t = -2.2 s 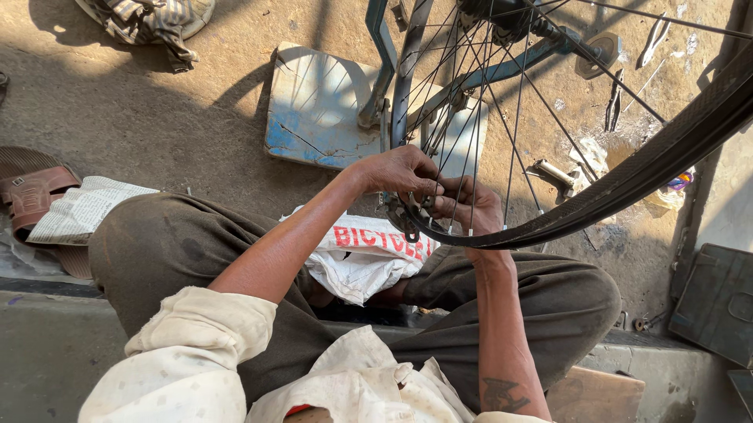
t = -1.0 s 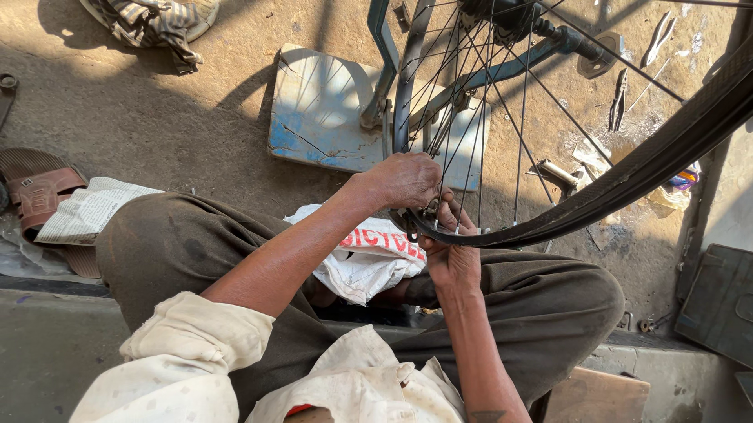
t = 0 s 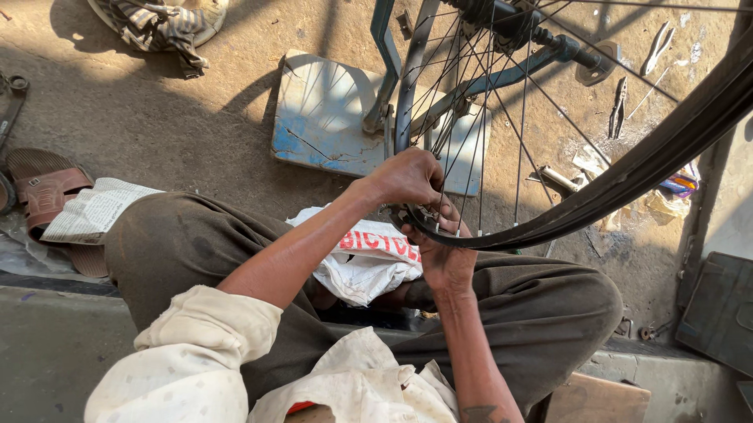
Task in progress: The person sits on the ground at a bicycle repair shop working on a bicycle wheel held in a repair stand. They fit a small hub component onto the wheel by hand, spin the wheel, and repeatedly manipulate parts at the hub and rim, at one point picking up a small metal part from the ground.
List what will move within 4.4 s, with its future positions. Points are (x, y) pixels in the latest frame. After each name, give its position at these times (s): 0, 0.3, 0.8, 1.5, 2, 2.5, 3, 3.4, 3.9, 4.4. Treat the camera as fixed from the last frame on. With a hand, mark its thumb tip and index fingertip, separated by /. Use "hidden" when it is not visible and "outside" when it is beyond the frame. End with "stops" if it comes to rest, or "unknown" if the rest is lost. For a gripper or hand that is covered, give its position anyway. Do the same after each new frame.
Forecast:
black spoked bicycle wheel: (529, 85) (530, 90) (528, 90) (528, 93) (528, 93) (525, 93) (526, 92) (525, 89) (530, 91) (643, 86)
ring-shaped metal spoke key: (431, 215) (430, 198) (431, 201) (490, 231) (487, 237) (475, 230) (473, 232) (472, 230) (477, 229) (531, 177)
left hand: (437, 206)/(431, 197) (440, 205)/(429, 181) (444, 194)/(443, 171) (449, 161)/(430, 131) (429, 154)/(420, 111) (470, 194)/(443, 158) (434, 138)/(408, 119) (441, 113)/(421, 110) (447, 114)/(428, 105) (619, 169)/(615, 48)
right hand: (445, 219)/(439, 203) (437, 213)/(437, 194) (426, 208)/(427, 192) (492, 235)/(497, 228) (488, 240)/(493, 234) (477, 235)/(481, 228) (475, 235)/(478, 227) (475, 234)/(478, 227) (480, 233)/(483, 225) (538, 174)/(536, 169)

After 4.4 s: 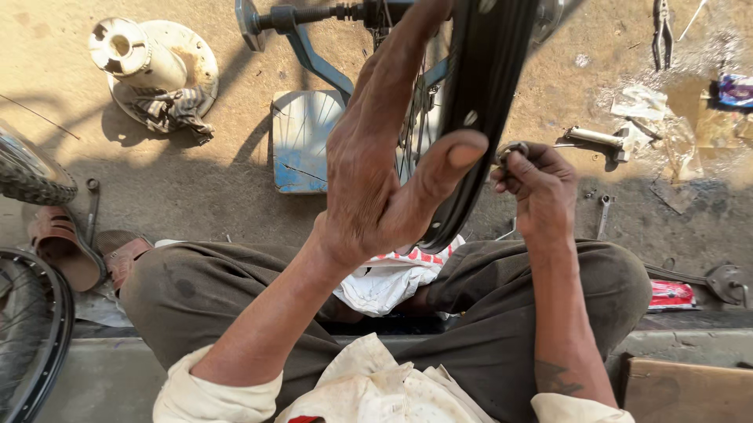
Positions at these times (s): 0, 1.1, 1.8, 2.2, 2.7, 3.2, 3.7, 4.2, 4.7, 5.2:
black spoked bicycle wheel: (453, 71) (302, 109) (326, 106) (316, 108) (322, 102) (335, 99) (338, 100) (371, 91) (316, 111) (320, 112)
ring-shaped metal spoke key: (511, 155) (482, 204) (473, 197) (456, 228) hidden hidden hidden hidden (433, 223) (433, 223)
left hand: (460, 158)/(418, 41) (327, 283)/(325, 284) (362, 260)/(355, 234) (353, 252)/(336, 218) (338, 229)/(318, 210) (357, 219)/(340, 183) (329, 231)/(316, 207) (419, 254)/(396, 201) (346, 275)/(350, 274) (353, 260)/(341, 265)
right hand: (516, 150)/(514, 145) (487, 203)/(482, 190) (489, 196)/(474, 186) (436, 231)/(434, 206) (422, 223)/(417, 217) (424, 212)/(418, 219) (423, 211)/(418, 217) (421, 228)/(416, 210) stops

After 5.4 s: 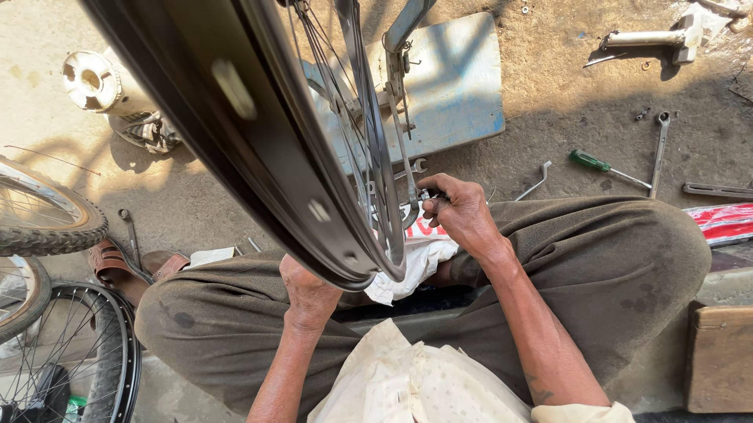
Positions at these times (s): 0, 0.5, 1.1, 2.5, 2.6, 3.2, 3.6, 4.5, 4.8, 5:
black spoked bicycle wheel: (286, 106) (283, 105) (296, 99) (426, 21) (426, 18) (428, 20) (439, 18) (455, 15) (441, 23) (447, 16)
ring-shaped metal spoke key: (437, 195) (436, 194) hidden (438, 171) (424, 174) (414, 162) (414, 194) (420, 201) (410, 202) (409, 202)
left hand: (349, 246)/(339, 255) (318, 234)/(308, 227) (341, 168)/(344, 134) (400, 118)/(412, 130) (399, 119)/(413, 129) (404, 152)/(413, 160) (413, 183)/(422, 177) (427, 185)/(423, 181) (408, 204)/(419, 188) (436, 186)/(409, 183)
right hand: (426, 202)/(416, 186) (427, 202)/(417, 188) (426, 199)/(417, 185) (451, 183)/(447, 151) (438, 184)/(434, 152) (424, 168)/(425, 142) (412, 197)/(412, 177) (432, 181)/(426, 186) (428, 195)/(413, 177) (426, 205)/(413, 184)

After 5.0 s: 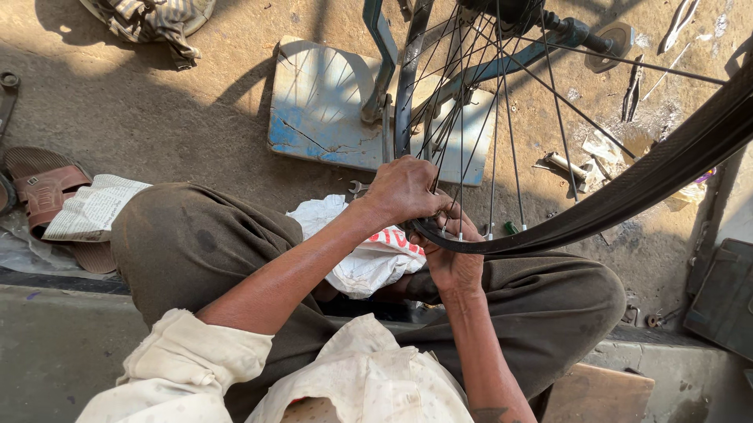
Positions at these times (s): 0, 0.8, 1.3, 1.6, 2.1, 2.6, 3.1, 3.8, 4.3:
ring-shaped metal spoke key: (428, 209) (427, 208) (421, 208) (423, 204) (425, 198) (435, 195) (450, 194) (423, 196) (428, 210)
left hand: (447, 204)/(420, 194) (427, 204)/(449, 187) (440, 206)/(420, 193) (443, 198)/(423, 177) (469, 162)/(443, 119) (464, 161)/(440, 136) (442, 162)/(427, 131) (436, 179)/(428, 180) (435, 206)/(430, 194)
right hand: (447, 217)/(436, 195) (446, 205)/(432, 195) (432, 212)/(425, 185) (427, 206)/(428, 186) (428, 207)/(430, 190) (449, 207)/(452, 191) (460, 202)/(462, 184) (428, 201)/(434, 192) (439, 208)/(440, 195)

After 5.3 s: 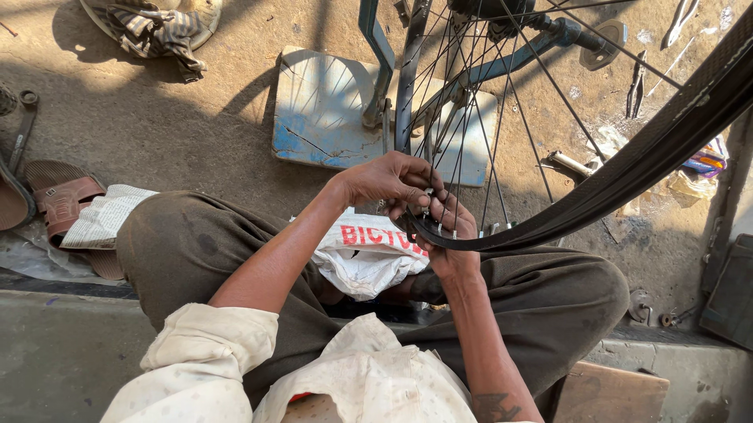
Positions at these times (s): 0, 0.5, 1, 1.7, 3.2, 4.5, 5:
black spoked bicycle wheel: (529, 82) (527, 80) (527, 84) (526, 87) (524, 88) outside outside
ring-shaped metal spoke key: (424, 204) (431, 200) (429, 196) (475, 199) (437, 201) hidden hidden
left hand: (424, 202)/(434, 190) (442, 189)/(416, 188) (447, 162)/(418, 163) (446, 167)/(423, 113) (448, 179)/(442, 163) (424, 174)/(421, 174) unknown
right hand: (439, 201)/(433, 188) (428, 205)/(434, 183) (435, 195)/(435, 177) (487, 197)/(489, 186) (439, 211)/(445, 189) (418, 160)/(417, 148) unknown

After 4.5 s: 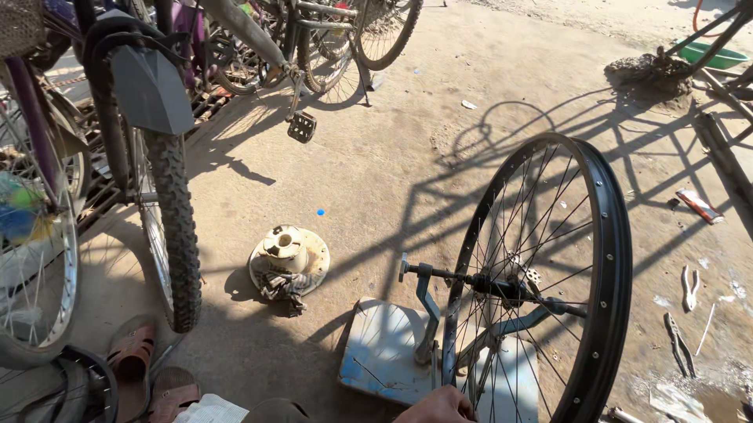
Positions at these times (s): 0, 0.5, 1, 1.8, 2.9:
black spoked bicycle wheel: (535, 286) (535, 282) (534, 278) (551, 310) (551, 344)

